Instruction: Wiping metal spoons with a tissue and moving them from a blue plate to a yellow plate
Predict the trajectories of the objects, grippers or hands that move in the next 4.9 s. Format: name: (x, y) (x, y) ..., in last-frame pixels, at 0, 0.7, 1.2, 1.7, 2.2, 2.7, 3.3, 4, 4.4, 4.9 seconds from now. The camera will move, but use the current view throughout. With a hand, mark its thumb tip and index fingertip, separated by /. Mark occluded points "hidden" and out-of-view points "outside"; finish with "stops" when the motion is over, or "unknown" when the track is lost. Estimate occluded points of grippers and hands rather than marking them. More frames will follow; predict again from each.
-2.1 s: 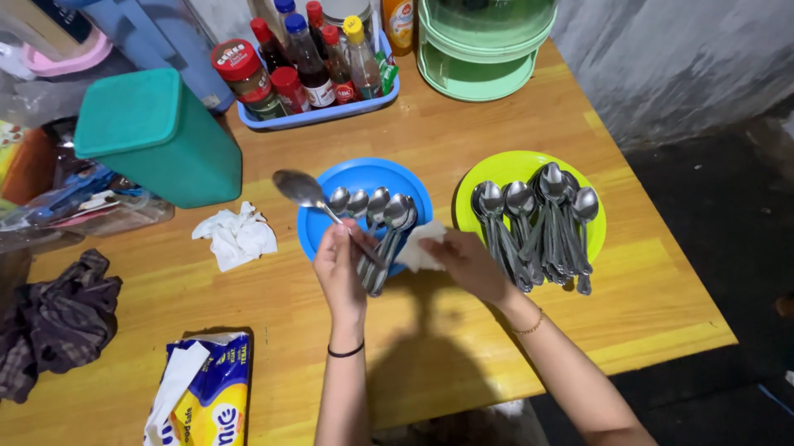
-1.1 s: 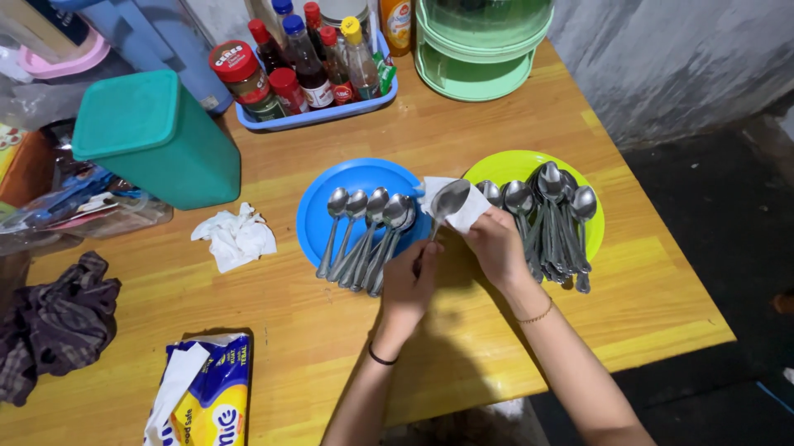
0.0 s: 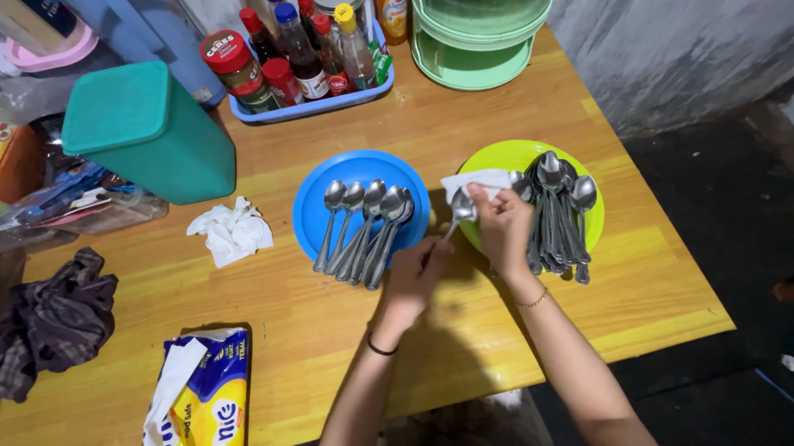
white wiping tissue: (479, 185) (555, 164) (643, 156) (670, 160) (689, 161) (563, 157) (448, 207) (485, 194) (488, 194) (478, 196)
metal spoon: (452, 230) (386, 227) (385, 228) (387, 230) hidden hidden hidden hidden hidden hidden
metal spoon: hidden hidden hidden hidden hidden (488, 188) (428, 219) (453, 231) (453, 229) (439, 223)
left hand: (442, 241)/(453, 255) (381, 234)/(382, 243) (382, 230)/(377, 239) (560, 208)/(547, 209) (546, 192)/(534, 189) (488, 191)/(491, 187) (427, 225)/(441, 239) (450, 239)/(454, 266) (444, 236)/(450, 264) (435, 233)/(443, 256)
right hand: (473, 189)/(482, 210) (566, 161)/(556, 162) (646, 161)/(637, 152) (676, 163)/(663, 161) (693, 163)/(682, 162) (570, 166)/(568, 152) (461, 209)/(454, 202) (479, 188)/(479, 200) (488, 194)/(488, 208) (472, 201)/(462, 188)

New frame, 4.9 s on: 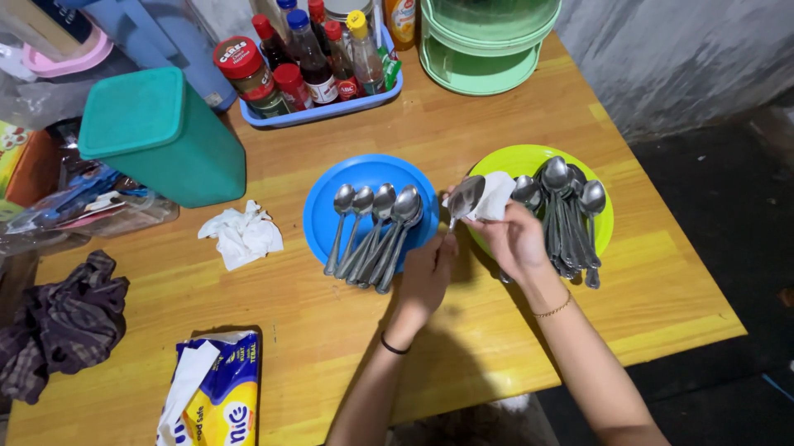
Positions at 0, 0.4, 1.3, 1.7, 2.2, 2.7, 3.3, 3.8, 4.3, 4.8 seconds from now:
white wiping tissue: (491, 198) (502, 195) (481, 205) (459, 204) (496, 196) (488, 200) (488, 205) (455, 300) (465, 231) (466, 211)
metal spoon: (450, 225) (453, 227) (467, 233) (452, 224) (464, 236) (460, 236) (449, 239) (438, 307) (430, 257) (457, 230)
left hand: (447, 236)/(454, 259) (451, 237)/(457, 261) (467, 244)/(472, 269) (450, 235)/(461, 257) (461, 241)/(465, 272) (457, 240)/(460, 268) (446, 242)/(438, 273) (422, 308)/(422, 323) (420, 263)/(419, 283) (461, 237)/(465, 263)
right hand: (485, 204)/(476, 191) (494, 186)/(484, 185) (473, 197)/(463, 195) (447, 213)/(444, 212) (494, 190)/(486, 197) (489, 194)/(480, 206) (485, 201)/(485, 223) (452, 299)/(456, 317) (461, 244)/(451, 242) (447, 207)/(437, 222)

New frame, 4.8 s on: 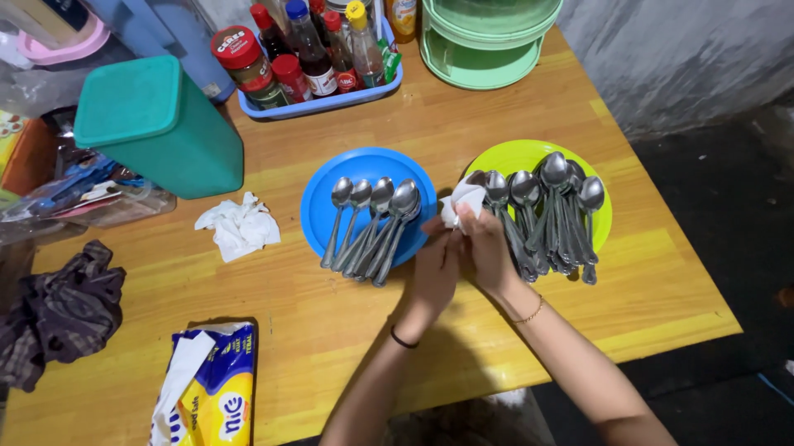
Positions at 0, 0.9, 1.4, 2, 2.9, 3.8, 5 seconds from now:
white wiping tissue: (463, 203) (503, 185) (466, 206) (420, 254) (486, 196) (666, 177) (589, 160)
metal spoon: (454, 223) (485, 205) (467, 190) (404, 221) (367, 222) hidden hidden
left hand: (458, 230)/(462, 256) (461, 235)/(462, 266) (451, 233)/(456, 260) (401, 220)/(419, 222) (363, 216)/(360, 231) (497, 201)/(485, 212) (499, 196)/(502, 198)
right hand: (444, 199)/(434, 214) (496, 173)/(478, 180) (461, 187)/(449, 207) (414, 254)/(421, 279) (487, 189)/(469, 200) (668, 188)/(644, 175) (584, 162)/(581, 149)

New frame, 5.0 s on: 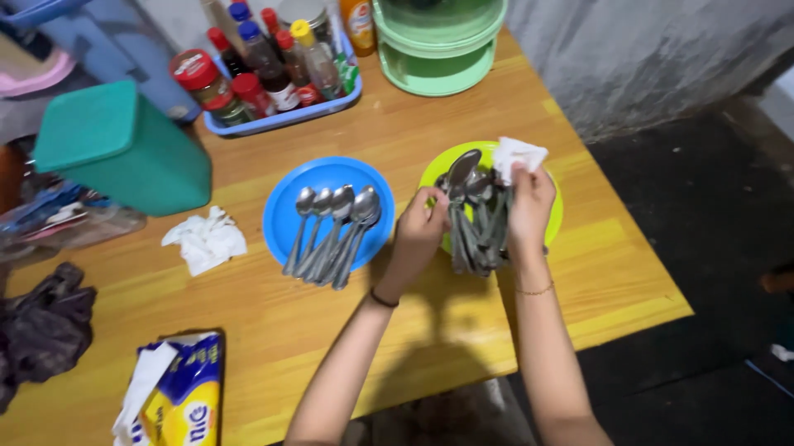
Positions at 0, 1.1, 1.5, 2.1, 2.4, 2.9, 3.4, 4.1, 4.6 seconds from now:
white wiping tissue: (517, 157) (423, 198) (450, 186) (430, 205) (449, 189) (445, 190) (431, 202) (429, 195) (420, 202)
metal spoon: (442, 195) (416, 221) (411, 225) (413, 224) (411, 224) (414, 228) (415, 227) (412, 227) (399, 219)
left hand: (441, 197)/(445, 199) (413, 232)/(424, 254) (402, 236)/(412, 255) (404, 238)/(415, 257) (400, 242)/(410, 258) (404, 241)/(415, 260) (407, 241)/(417, 259) (403, 242)/(409, 263) (391, 231)/(402, 250)
right hand: (513, 159)/(510, 147) (418, 193)/(417, 200) (447, 182)/(443, 187) (430, 202)/(424, 212) (454, 194)/(444, 198) (451, 196)/(442, 200) (421, 194)/(425, 200) (411, 197)/(419, 199) (426, 194)/(426, 194)

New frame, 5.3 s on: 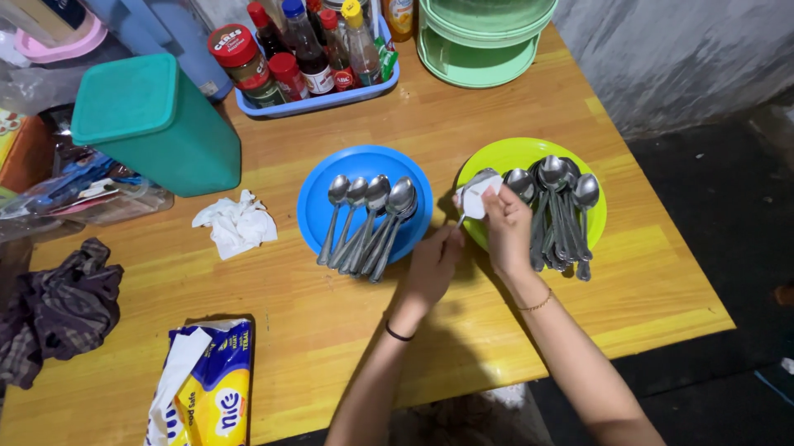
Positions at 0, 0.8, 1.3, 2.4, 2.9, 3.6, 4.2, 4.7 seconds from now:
white wiping tissue: (479, 196) (471, 201) (478, 195) (488, 194) (471, 203) (426, 240) (420, 242) (500, 187)
metal spoon: (462, 219) (459, 220) (460, 219) (481, 210) (470, 204) (422, 233) (402, 209) (365, 209)
left hand: (456, 233)/(462, 249) (452, 230)/(461, 250) (453, 234)/(460, 253) (461, 233)/(464, 260) (451, 231)/(461, 252) (413, 227)/(417, 219) (410, 213)/(416, 211) (365, 219)/(371, 222)
right hand: (489, 188)/(478, 182) (468, 200)/(462, 205) (470, 190)/(468, 196) (483, 175)/(472, 190) (453, 192)/(450, 217) (416, 251)/(434, 271) (418, 243)/(433, 262) (493, 178)/(480, 188)

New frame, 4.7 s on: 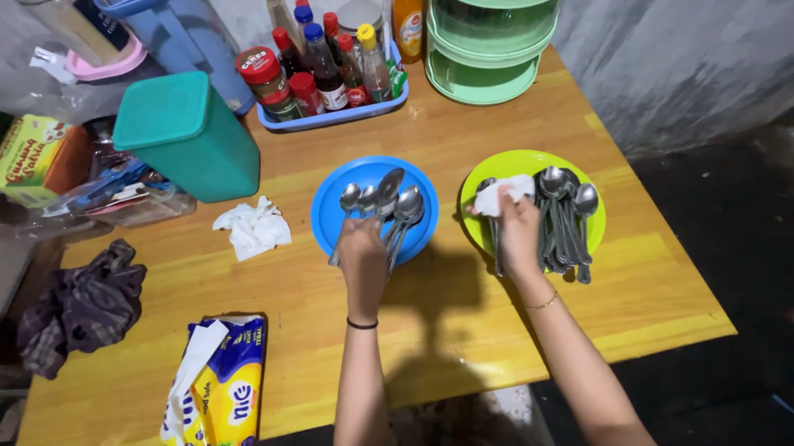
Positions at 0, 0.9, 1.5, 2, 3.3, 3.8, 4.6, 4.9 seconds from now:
white wiping tissue: (502, 195) (663, 190) (674, 189) (559, 170) (500, 198) (483, 204) (508, 196) (499, 200)
metal spoon: hidden hidden hidden (486, 187) (458, 217) (466, 222) stops
left hand: (375, 224)/(381, 228) (515, 206)/(499, 214) (550, 207)/(533, 197) (486, 196)/(483, 191) (459, 230)/(460, 223) (466, 234)/(468, 230) stops
right hand: (496, 186)/(484, 195) (665, 194)/(651, 193) (675, 194)/(663, 190) (555, 171)/(573, 165) (507, 186)/(500, 180) (483, 198)/(479, 183) (512, 189)/(500, 205) (498, 191)/(481, 203)

